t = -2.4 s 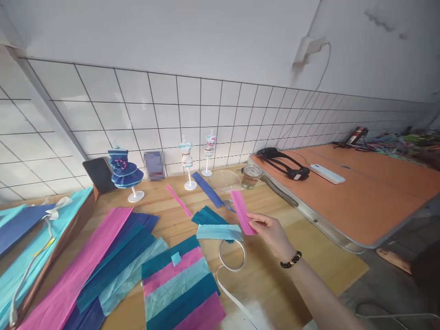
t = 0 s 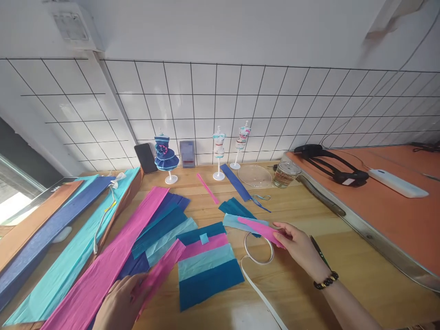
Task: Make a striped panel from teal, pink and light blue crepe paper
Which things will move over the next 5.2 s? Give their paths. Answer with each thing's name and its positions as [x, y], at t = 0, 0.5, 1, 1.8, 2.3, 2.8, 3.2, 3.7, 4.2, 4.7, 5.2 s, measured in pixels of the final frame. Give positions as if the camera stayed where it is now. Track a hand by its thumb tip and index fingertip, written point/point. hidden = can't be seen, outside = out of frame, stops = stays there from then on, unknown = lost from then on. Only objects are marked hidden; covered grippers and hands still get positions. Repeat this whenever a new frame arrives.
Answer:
pink crepe paper strip: [159, 273] [176, 296] outside [214, 299] stops
right hand: [275, 232]/[272, 225] [254, 253]/[248, 230] [218, 329]/[217, 329] [242, 283]/[235, 263] [242, 281]/[236, 263] [241, 280]/[236, 262] [242, 283]/[236, 263] [244, 286]/[240, 266] [244, 289]/[239, 270] [241, 286]/[233, 289] [241, 287]/[232, 286]

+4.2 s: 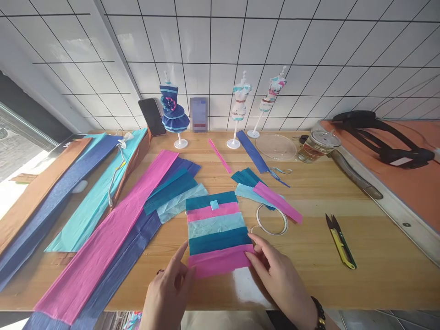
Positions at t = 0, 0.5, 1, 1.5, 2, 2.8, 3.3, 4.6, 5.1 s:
left hand: [191, 266]/[188, 245] [190, 263]/[194, 259] [192, 268]/[198, 263] [197, 277]/[198, 260] stops
right hand: [251, 254]/[247, 238] [248, 251]/[239, 252] [248, 252]/[239, 250] [256, 258]/[242, 249] [255, 258]/[248, 245] [256, 251]/[251, 234] [254, 255]/[246, 238] [241, 280]/[231, 263] [238, 279]/[229, 264]

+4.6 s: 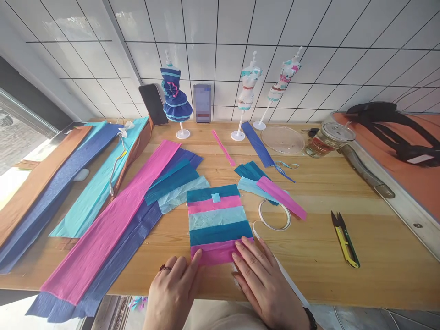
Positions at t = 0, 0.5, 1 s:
right hand: [241, 273]/[231, 256] [238, 272]/[229, 257] [219, 247]/[212, 248]

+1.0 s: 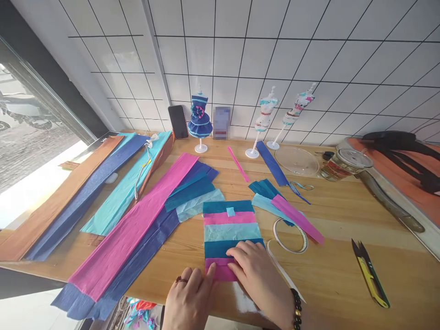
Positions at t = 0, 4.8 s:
pink crepe paper strip: [230, 270] [348, 263]
left hand: [209, 279]/[213, 264] [202, 241]/[207, 248]

